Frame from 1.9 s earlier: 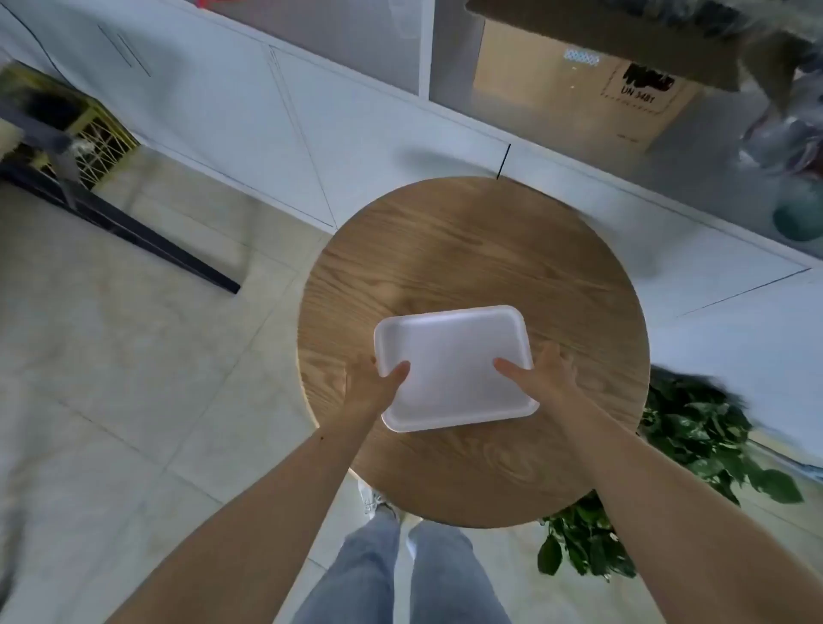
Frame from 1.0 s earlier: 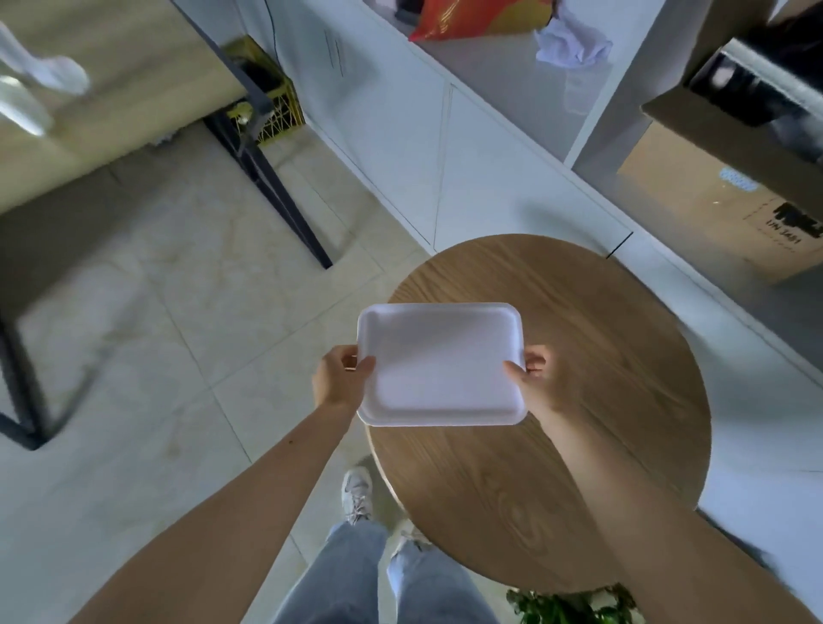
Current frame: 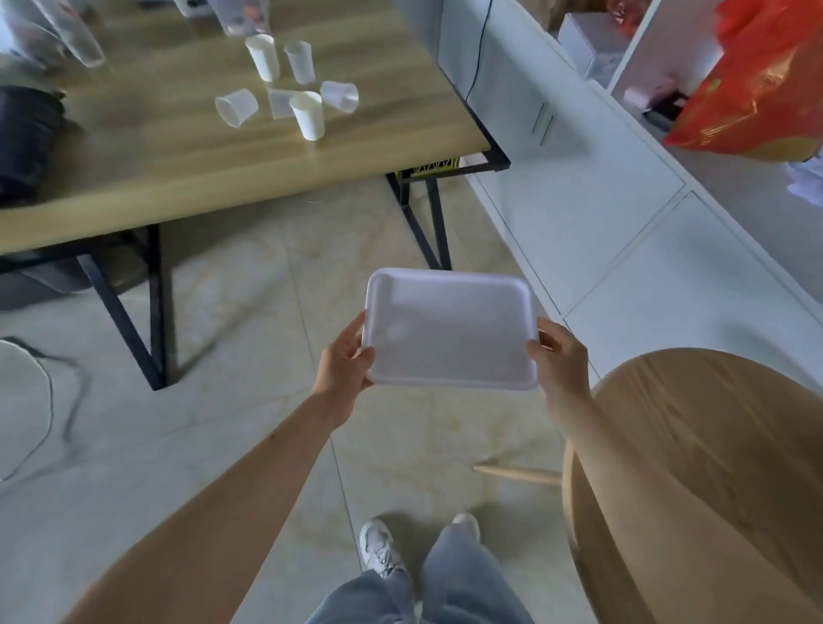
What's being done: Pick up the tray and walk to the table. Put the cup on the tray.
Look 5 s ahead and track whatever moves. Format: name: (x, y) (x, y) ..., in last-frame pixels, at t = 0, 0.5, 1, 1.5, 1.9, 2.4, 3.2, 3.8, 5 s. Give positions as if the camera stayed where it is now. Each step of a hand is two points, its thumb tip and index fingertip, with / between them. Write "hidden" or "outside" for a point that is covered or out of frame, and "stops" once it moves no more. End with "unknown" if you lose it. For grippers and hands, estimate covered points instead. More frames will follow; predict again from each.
white foam tray: (450, 329) (381, 239) (336, 174) (261, 131) (228, 106) (196, 66) (163, 71) (168, 77) (197, 70)
clear plastic cup: (237, 108) (237, 108) (237, 108) (237, 108) (237, 108) (238, 109) (239, 111) (232, 94) (184, 77)
left hand: (372, 357)/(367, 314) (316, 276)/(311, 239) (280, 216)/(279, 184) (205, 162)/(200, 143) (175, 137)/(177, 122) (148, 93)/(148, 78) (133, 107)/(131, 82) (140, 107)/(135, 88) (172, 99)/(160, 79)
right hand: (530, 350)/(521, 326) (455, 244)/(443, 221) (405, 170)/(391, 148) (326, 129)/(317, 111) (289, 100)/(278, 84) (247, 55)/(247, 49) (223, 100)/(229, 90) (212, 71)/(226, 69) (173, 50)/(187, 69)

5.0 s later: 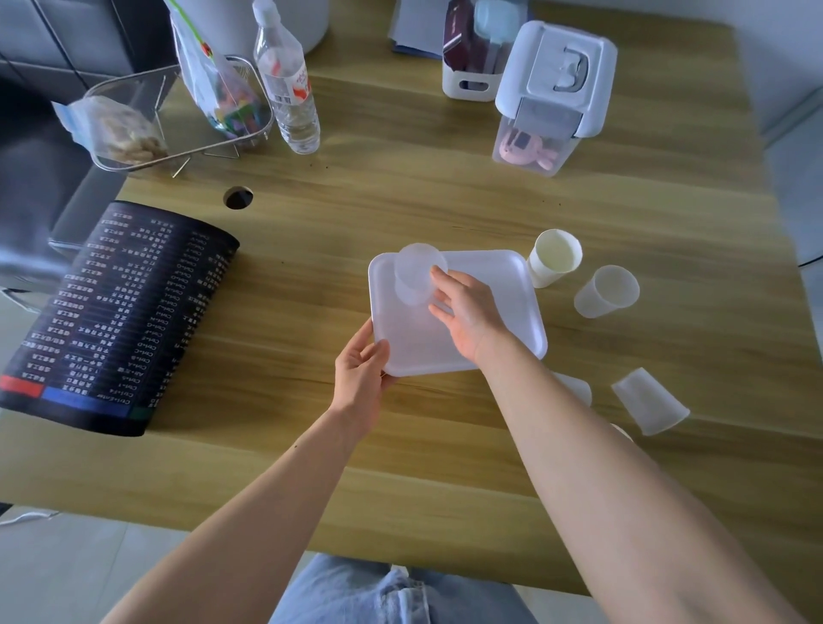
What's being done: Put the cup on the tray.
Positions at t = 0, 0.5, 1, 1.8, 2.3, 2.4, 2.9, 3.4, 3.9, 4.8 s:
white foam tray: (453, 313) (450, 309) (445, 304) (470, 301) (480, 305) (483, 305) (487, 304) (488, 301) (496, 303) (497, 307)
clear plastic cup: (419, 274) (414, 271) (406, 266) (431, 259) (440, 262) (445, 261) (449, 262) (452, 259) (458, 257) (458, 257)
white paper cup: (553, 257) (553, 257) (552, 256) (496, 253) (501, 258) (503, 259) (504, 262) (505, 259) (515, 258) (518, 259)
clear plastic cup: (606, 292) (606, 292) (606, 292) (606, 292) (606, 292) (606, 292) (605, 290) (609, 275) (567, 262) (566, 266)
left hand: (392, 344)/(390, 313) (392, 343)/(391, 311) (384, 335)/(384, 305) (404, 328)/(401, 299) (411, 331)/(411, 304) (413, 330)/(415, 303) (419, 327)/(418, 299) stops
right hand: (430, 267)/(431, 272) (486, 261)/(488, 276) (532, 257)/(573, 228) (482, 270)/(506, 221) (486, 268)/(518, 214) (503, 260)/(539, 211) (585, 292)/(627, 262) (596, 278)/(634, 249) (553, 281)/(582, 235) (551, 286)/(582, 233)

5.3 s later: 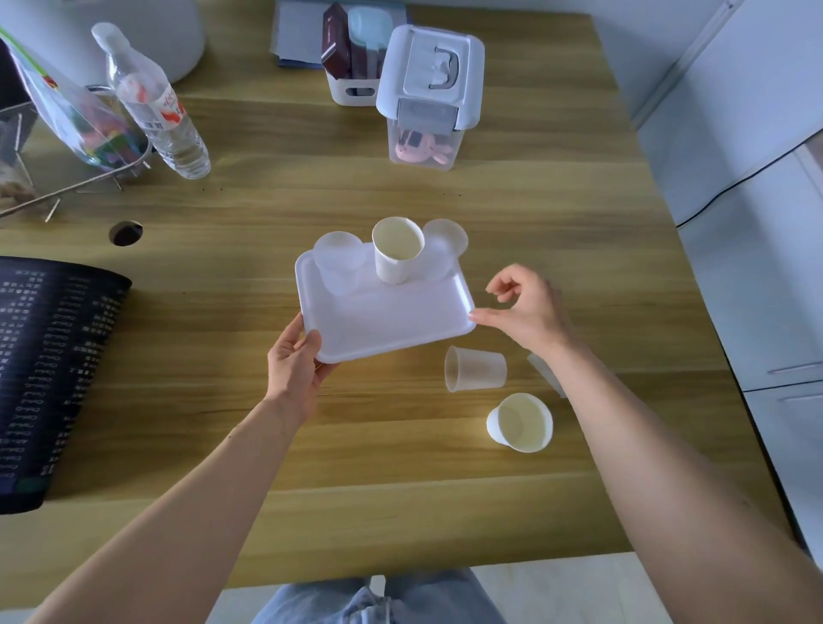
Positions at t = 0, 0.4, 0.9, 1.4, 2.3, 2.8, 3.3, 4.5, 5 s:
white foam tray: (385, 301) (371, 301) (372, 301) (404, 295) (431, 299) (447, 319) (448, 329) (457, 317) (448, 304)
clear plastic cup: (339, 261) (329, 265) (329, 264) (360, 254) (392, 255) (413, 273) (417, 282) (422, 272) (411, 260)
white paper cup: (397, 248) (381, 246) (380, 243) (414, 231) (446, 240) (467, 264) (470, 276) (477, 263) (464, 249)
clear plastic cup: (441, 246) (424, 244) (423, 241) (458, 231) (493, 241) (513, 270) (516, 285) (529, 268) (513, 252)
clear plastic cup: (475, 369) (473, 373) (466, 353) (396, 295) (411, 303) (430, 321) (431, 331) (438, 320) (428, 307)
white paper cup: (519, 422) (519, 422) (519, 422) (519, 422) (519, 422) (519, 422) (528, 422) (497, 321) (484, 305)
clear plastic cup: (547, 372) (547, 372) (547, 372) (547, 372) (547, 372) (547, 372) (547, 372) (547, 372) (560, 363)
left hand: (324, 334)/(318, 306) (315, 335)/(308, 307) (315, 336)/(309, 308) (342, 329)/(339, 301) (366, 330)/(364, 304) (382, 342)/(379, 317) (386, 352)/(385, 325) (390, 342)/(388, 317) (385, 330)/(385, 304)
right hand: (469, 317)/(489, 295) (466, 393)/(460, 340) (461, 372)/(462, 323) (392, 329)/(406, 272) (420, 344)/(441, 283) (513, 389)/(523, 369) (536, 403)/(540, 397) (564, 308)/(565, 315) (546, 370)/(573, 347)

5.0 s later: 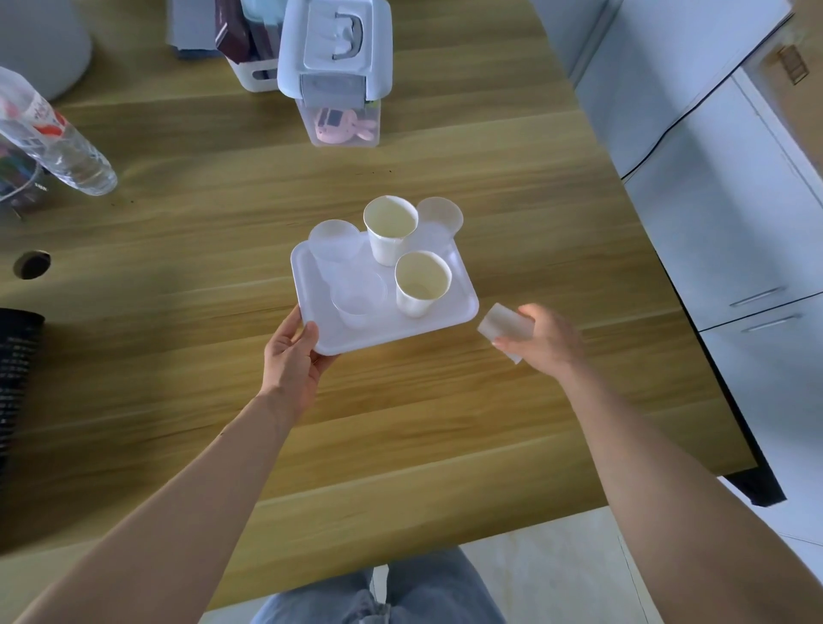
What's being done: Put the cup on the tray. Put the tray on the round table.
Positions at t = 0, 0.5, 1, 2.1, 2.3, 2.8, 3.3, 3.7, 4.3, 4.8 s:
white foam tray: (383, 288) (388, 287) (387, 291) (390, 285) (396, 283) (434, 290) (493, 345) (572, 481) outside outside
clear plastic cup: (336, 248) (338, 243) (338, 249) (339, 242) (345, 238) (389, 233) (466, 274) (566, 391) outside outside
white paper cup: (390, 228) (395, 222) (397, 228) (399, 220) (405, 218) (454, 222) (542, 283) (653, 438) outside outside
clear plastic cup: (436, 224) (444, 217) (446, 224) (448, 217) (455, 215) (510, 229) (603, 309) (727, 501) outside outside
clear plastic cup: (358, 295) (362, 291) (361, 296) (362, 289) (366, 288) (401, 289) (460, 333) (535, 448) outside outside
white paper cup: (420, 283) (426, 279) (426, 286) (424, 279) (430, 278) (471, 290) (540, 363) (626, 530) outside outside
clear plastic cup: (507, 331) (496, 295) (478, 297) (481, 280) (486, 275) (532, 298) (610, 393) (708, 602) outside outside
left hand: (320, 325)/(317, 299) (322, 322)/(319, 296) (320, 326)/(316, 300) (321, 320)/(317, 294) (324, 318)/(320, 291) (352, 314)/(352, 287) (402, 347)/(413, 318) (467, 438)/(488, 415) outside outside
right hand: (493, 340)/(520, 312) (504, 260)/(490, 280) (499, 260)/(475, 300) (461, 316)/(486, 274) (464, 319)/(492, 274) (515, 348)/(524, 322) (565, 438)/(582, 415) (624, 613)/(654, 604) outside outside

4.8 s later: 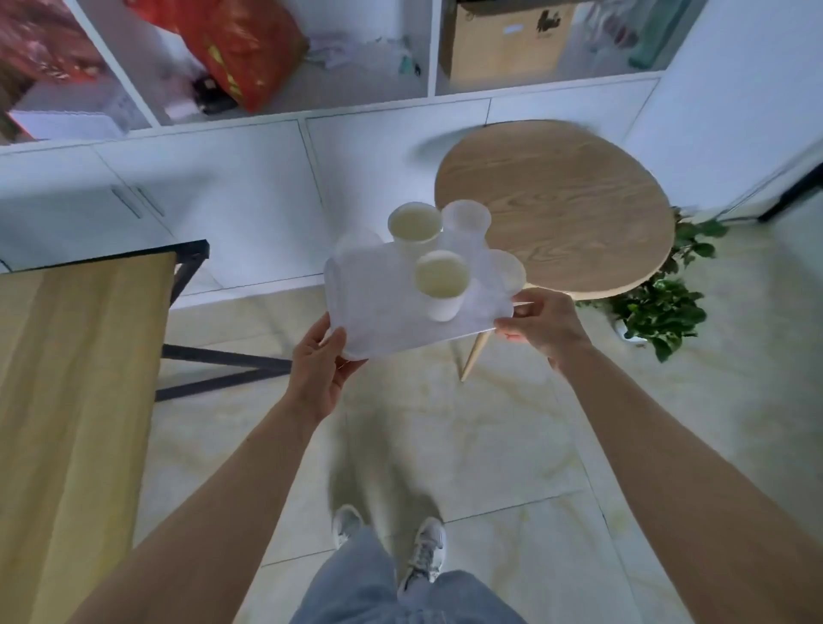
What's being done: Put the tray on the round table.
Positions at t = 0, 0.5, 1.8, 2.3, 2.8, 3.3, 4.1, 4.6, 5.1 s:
white foam tray: (418, 295) (511, 248) (619, 179) (604, 162) (580, 176) (567, 189) (565, 190) (561, 190) (552, 178)
clear plastic cup: (361, 257) (473, 201) (582, 148) (568, 136) (546, 162) (536, 178) (535, 181) (531, 179) (523, 163)
white paper cup: (415, 234) (527, 192) (623, 133) (604, 121) (571, 143) (559, 160) (558, 162) (555, 161) (550, 149)
clear plastic cup: (464, 226) (572, 197) (663, 130) (637, 115) (596, 132) (582, 150) (581, 151) (579, 151) (575, 143)
clear plastic cup: (379, 304) (478, 249) (593, 184) (583, 167) (569, 188) (560, 202) (556, 204) (551, 203) (539, 190)
white paper cup: (442, 284) (538, 246) (640, 174) (624, 157) (597, 170) (585, 184) (583, 185) (578, 187) (568, 178)
clear plastic cup: (499, 278) (591, 251) (685, 170) (663, 150) (627, 158) (612, 172) (611, 175) (607, 177) (599, 172)
left hand: (345, 330)/(346, 309) (441, 260)/(449, 240) (565, 199)/(565, 190) (559, 189)/(565, 174) (553, 208)/(539, 200) (545, 222)/(535, 210) (553, 233)/(538, 225) (547, 234)/(534, 225) (530, 218)/(520, 213)
right hand: (495, 331)/(506, 303) (572, 298)/(585, 281) (682, 206)/(684, 195) (660, 186)/(659, 173) (634, 180)/(628, 173) (617, 196)/(617, 189) (617, 199)/(615, 190) (613, 201)/(611, 193) (602, 194)/(602, 187)

